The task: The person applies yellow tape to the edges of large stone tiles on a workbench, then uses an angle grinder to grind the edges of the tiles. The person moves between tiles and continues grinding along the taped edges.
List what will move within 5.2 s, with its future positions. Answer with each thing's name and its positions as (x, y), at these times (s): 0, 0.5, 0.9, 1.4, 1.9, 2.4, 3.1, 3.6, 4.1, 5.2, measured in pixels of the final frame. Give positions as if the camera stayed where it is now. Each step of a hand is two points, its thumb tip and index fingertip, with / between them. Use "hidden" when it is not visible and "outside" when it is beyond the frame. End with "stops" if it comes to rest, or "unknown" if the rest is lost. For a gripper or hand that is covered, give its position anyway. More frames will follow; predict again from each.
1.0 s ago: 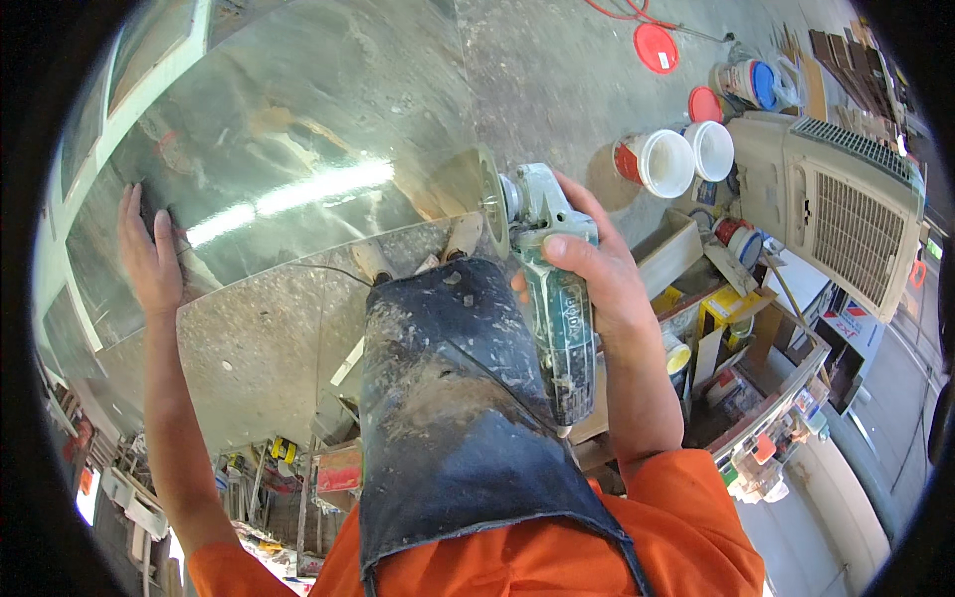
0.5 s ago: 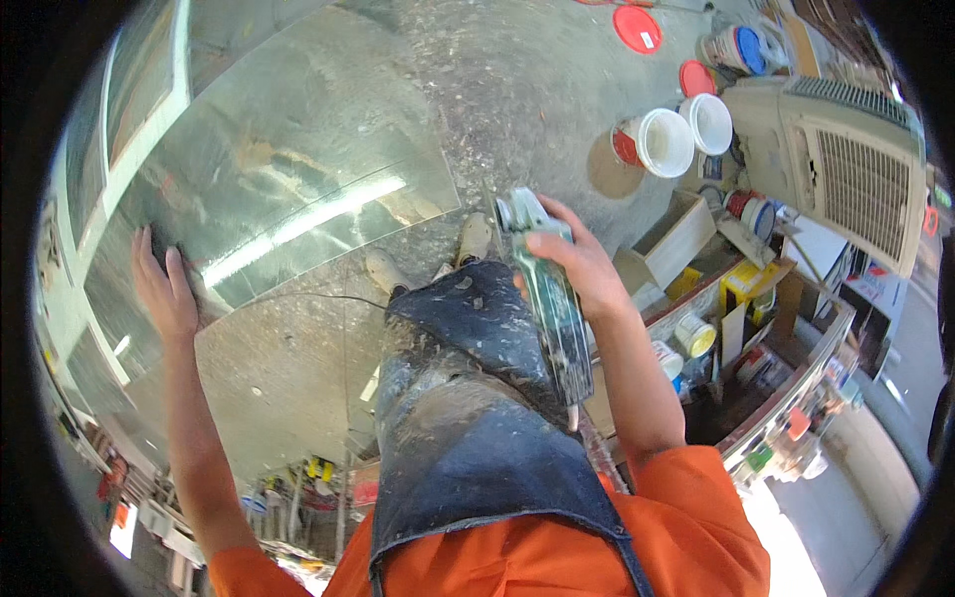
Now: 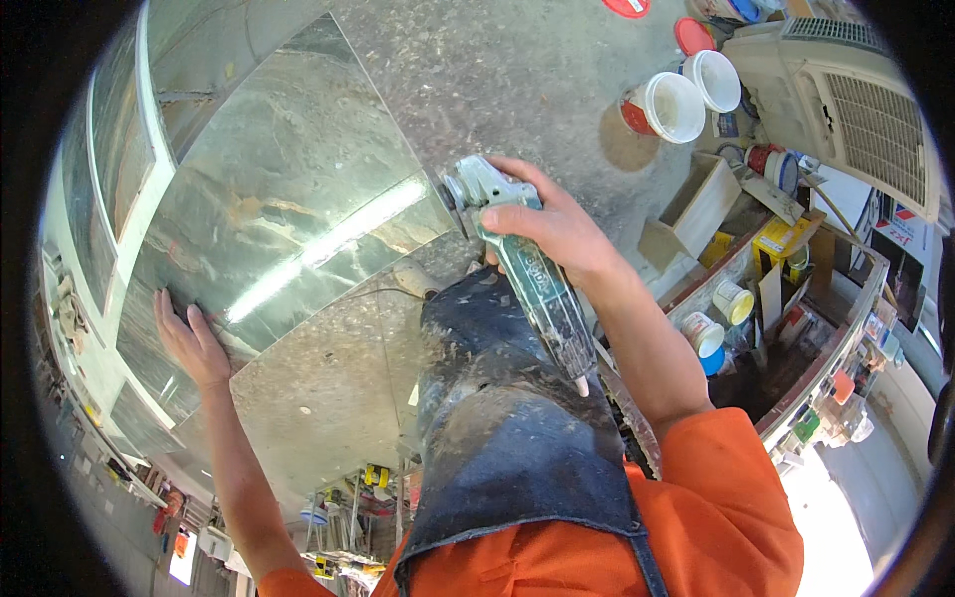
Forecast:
green angle grinder: (522, 266) (493, 205) (541, 311) (527, 275) (503, 230) (569, 310) (637, 356) (485, 144) (457, 100) (606, 297)
left hand: (188, 308)/(163, 289) (189, 308)/(164, 290) (188, 312)/(163, 293) (189, 312)/(163, 292) (188, 310)/(162, 291) (201, 298)/(170, 283) (200, 282)/(174, 270) (191, 318)/(166, 308) (190, 326)/(165, 312) (192, 307)/(166, 300)
right hand: (483, 215)/(483, 165) (445, 161)/(453, 106) (508, 279)/(502, 235) (493, 245)/(487, 185) (460, 194)/(462, 135) (557, 266)/(559, 230) (667, 330)/(686, 252) (437, 112)/(476, 30) (402, 67)/(437, 1) (597, 263)/(623, 209)

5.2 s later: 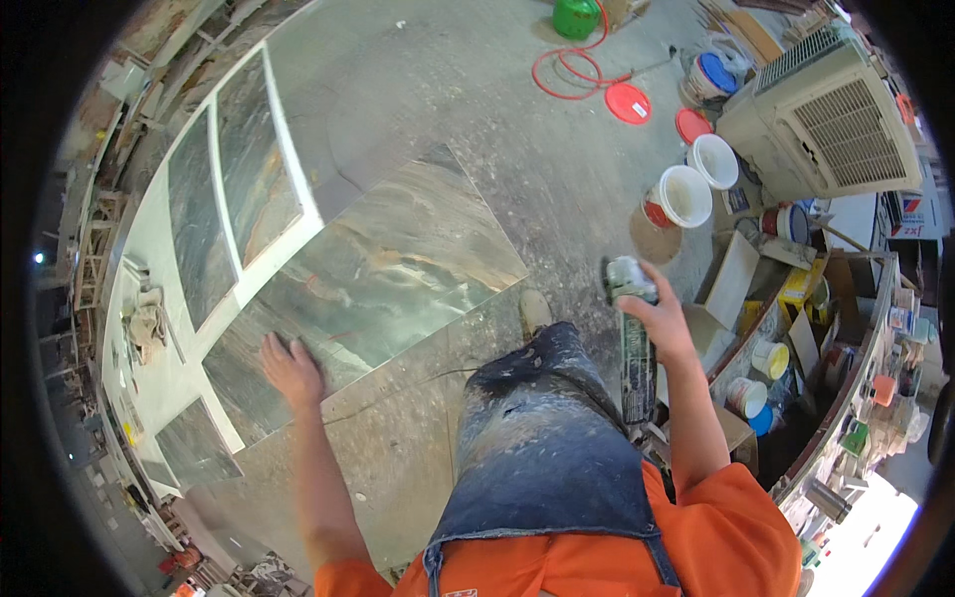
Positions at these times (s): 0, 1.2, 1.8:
green angle grinder: (634, 331) outside outside
left hand: (295, 344)/(270, 333) outside outside
right hand: (621, 302)/(637, 267) outside (464, 499)/(455, 486)

